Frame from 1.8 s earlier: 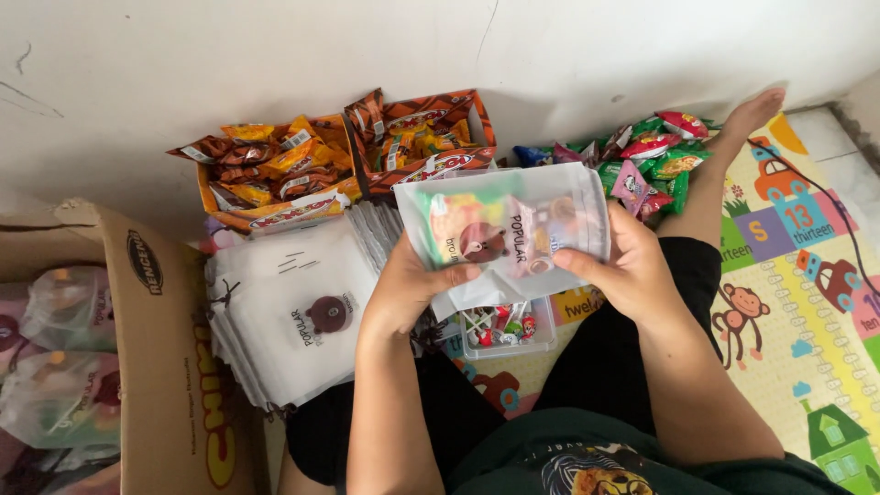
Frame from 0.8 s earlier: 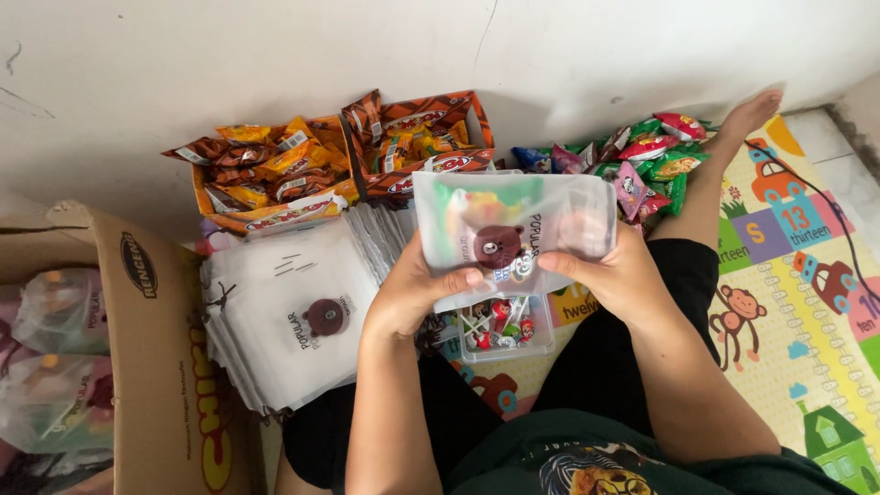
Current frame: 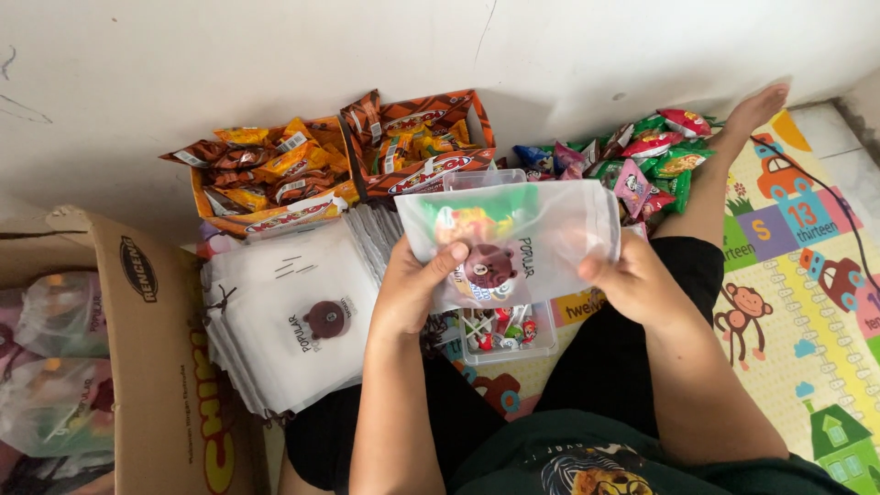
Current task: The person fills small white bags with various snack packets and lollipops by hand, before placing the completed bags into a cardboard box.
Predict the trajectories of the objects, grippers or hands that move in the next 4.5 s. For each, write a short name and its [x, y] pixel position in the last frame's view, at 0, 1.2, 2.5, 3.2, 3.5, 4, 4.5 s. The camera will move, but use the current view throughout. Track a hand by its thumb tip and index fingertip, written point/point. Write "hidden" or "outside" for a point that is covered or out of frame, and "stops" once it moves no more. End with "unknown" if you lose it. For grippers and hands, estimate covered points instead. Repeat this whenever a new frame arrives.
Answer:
translucent white drawstring bag with bear print: [506, 243] [459, 194] [480, 246] [508, 248] [515, 254] [486, 205] [540, 163]
orange snack packet: hidden [497, 273] [600, 263] [550, 256] hidden hidden hidden
left hand: [469, 251]/[463, 223] [450, 256]/[435, 209] [447, 291]/[444, 253] [478, 287]/[481, 233] [492, 296]/[492, 236] [467, 252]/[453, 206] [526, 231]/[503, 194]
right hand: [563, 265]/[548, 241] [598, 228]/[588, 198] [578, 266]/[582, 234] [542, 272]/[549, 245] [562, 250]/[556, 242] [571, 237]/[565, 233] [521, 239]/[541, 179]

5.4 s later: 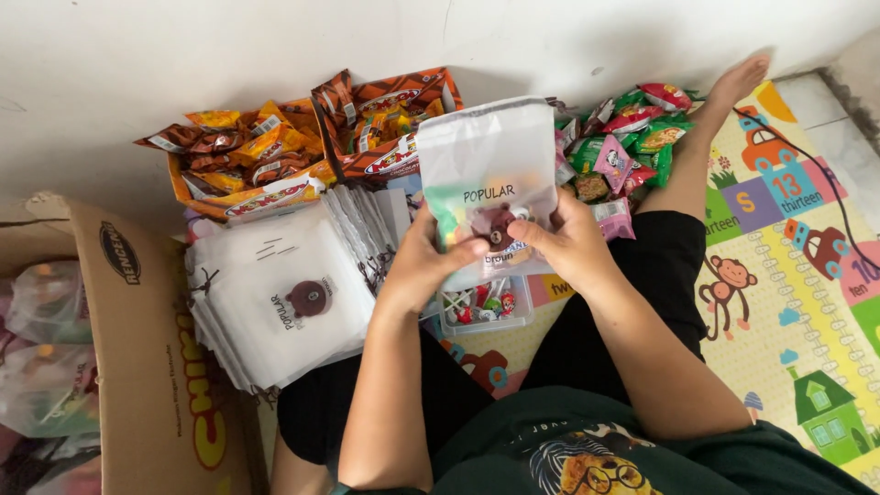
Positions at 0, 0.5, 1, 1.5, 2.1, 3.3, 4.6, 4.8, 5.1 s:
translucent white drawstring bag with bear print: [488, 190] [469, 175] [463, 176] [429, 173] [439, 199] [438, 235] [462, 285] [466, 278] [462, 277]
left hand: [493, 242]/[470, 196] [481, 233]/[454, 191] [489, 232]/[451, 191] [433, 193]/[421, 203] [424, 198]/[365, 176] [421, 312]/[416, 322] [440, 360]/[430, 371] [452, 354]/[414, 313] [481, 325]/[435, 283]
right hand: [502, 224]/[517, 206] [500, 249]/[530, 163] [503, 238]/[513, 192] [506, 232]/[514, 191] [519, 223]/[521, 207] [505, 265]/[504, 236] [479, 318]/[496, 232] [484, 323]/[498, 229] [481, 332]/[481, 262]

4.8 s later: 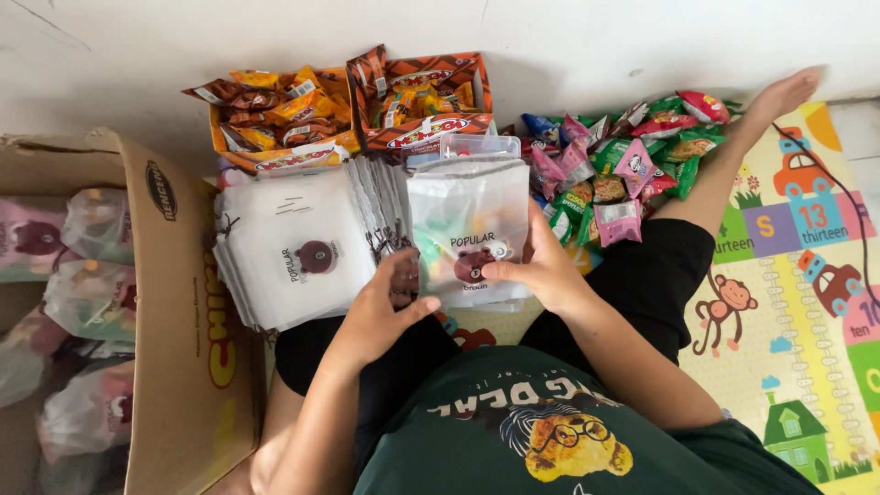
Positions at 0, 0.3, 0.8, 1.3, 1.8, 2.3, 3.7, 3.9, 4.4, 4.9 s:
translucent white drawstring bag with bear print: [469, 234] [464, 231] [463, 243] [464, 232] [430, 210] [407, 213] [466, 259] [467, 266] [484, 237] [492, 249]
left hand: [442, 301]/[414, 260] [474, 278]/[438, 234] [471, 266]/[451, 259] [475, 267]/[447, 244] [466, 237]/[419, 216] [433, 261]/[385, 230] [435, 254]/[424, 236] [446, 266]/[431, 240] [488, 286]/[461, 252] [495, 299]/[461, 261]
right hand: [478, 279]/[508, 191] [474, 286]/[485, 220] [477, 291]/[482, 242] [475, 263]/[484, 220] [474, 261]/[487, 195] [499, 255]/[500, 216] [481, 302]/[485, 297] [496, 294]/[503, 280] [489, 256]/[499, 216] [528, 189]/[543, 153]

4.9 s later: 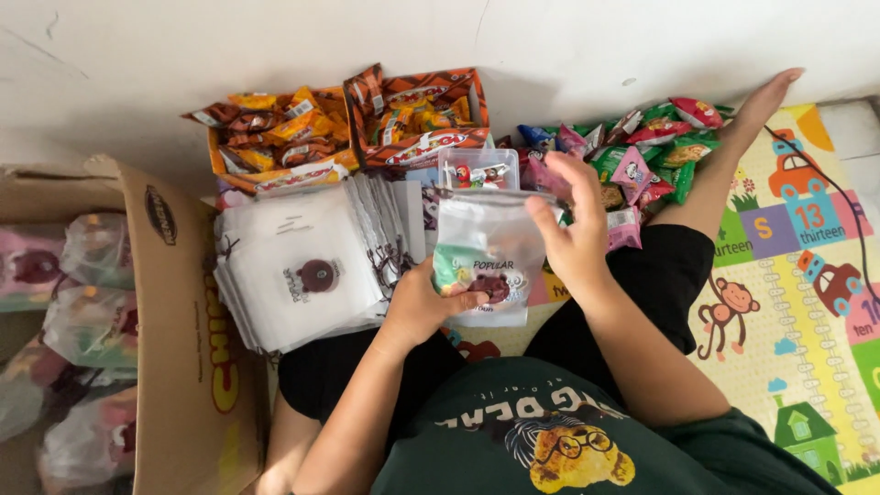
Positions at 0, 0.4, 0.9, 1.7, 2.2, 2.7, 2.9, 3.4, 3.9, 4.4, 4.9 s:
translucent white drawstring bag with bear print: [488, 257] [500, 267] [455, 231] [480, 242] [463, 254] [457, 247] [458, 248] [466, 251] [462, 258] [465, 230] [457, 223]
left hand: [494, 307]/[458, 270] [497, 316]/[463, 265] [482, 269]/[448, 257] [477, 316]/[436, 256] [403, 197]/[415, 205] [379, 196]/[400, 189] [347, 203]/[371, 192] [310, 220]/[333, 213] [334, 219]/[355, 207] [466, 276]/[438, 220] [454, 272]/[405, 199]
right hand: [522, 196]/[535, 161] [471, 209]/[507, 211] [518, 223]/[524, 181] [490, 281]/[497, 240] [489, 256]/[485, 229] [512, 162]/[493, 161] [536, 153]/[522, 160] [570, 142]/[557, 147] [439, 218]/[442, 188] [447, 173]/[455, 176] [485, 141]/[483, 162]

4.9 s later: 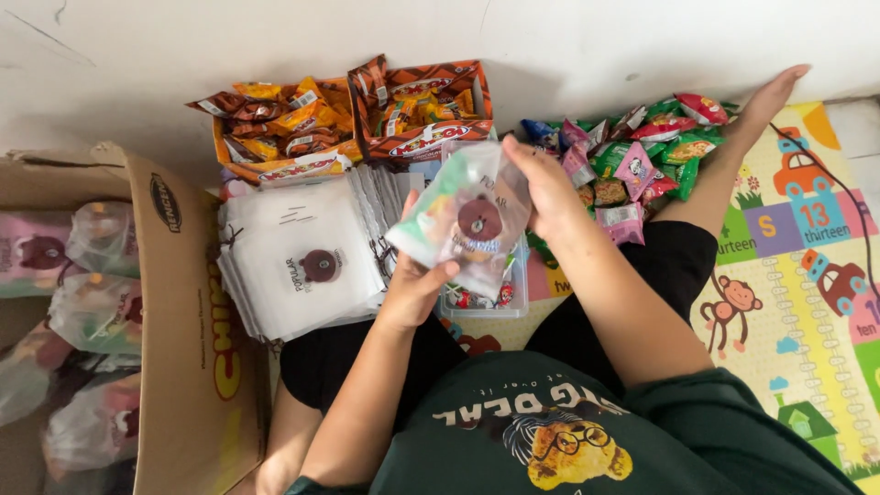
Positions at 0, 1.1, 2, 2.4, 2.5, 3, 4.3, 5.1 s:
translucent white drawstring bag with bear print: [467, 220] [454, 236] [470, 206] [490, 208] [484, 215] [467, 215] [470, 225] [470, 258]
left hand: [464, 268]/[416, 195] [462, 250]/[433, 213] [465, 244]/[412, 205] [481, 272]/[441, 220] [484, 282]/[445, 207] [466, 266]/[441, 208] [445, 281]/[415, 233] [462, 281]/[435, 226]
right hand: [498, 138]/[494, 160] [502, 175]/[505, 197] [514, 220]/[530, 185] [524, 211]/[532, 171] [517, 218]/[521, 176] [496, 261]/[502, 194] [519, 265]/[517, 211] [524, 297]/[506, 215]

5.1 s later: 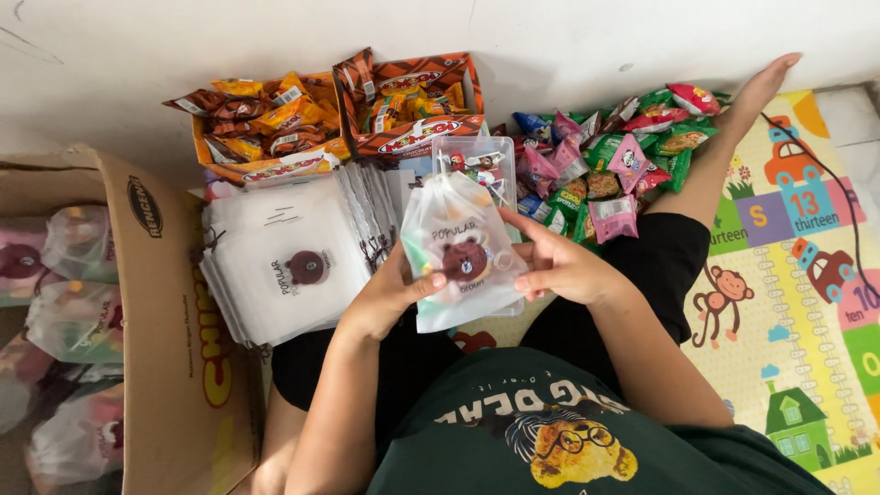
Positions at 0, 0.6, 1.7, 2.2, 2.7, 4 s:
translucent white drawstring bag with bear print: [461, 252] [463, 244] [465, 243] [485, 256] [495, 264] [514, 291]
left hand: [453, 276]/[425, 220] [472, 257]/[446, 229] [486, 267]/[452, 253] [502, 289]/[466, 270] [512, 304]/[475, 257] [532, 324]/[513, 282]
right hand: [516, 290]/[497, 207] [493, 279]/[490, 215] [488, 269]/[492, 218] [498, 234]/[503, 209] [487, 216]/[494, 211] [565, 104]/[559, 110]

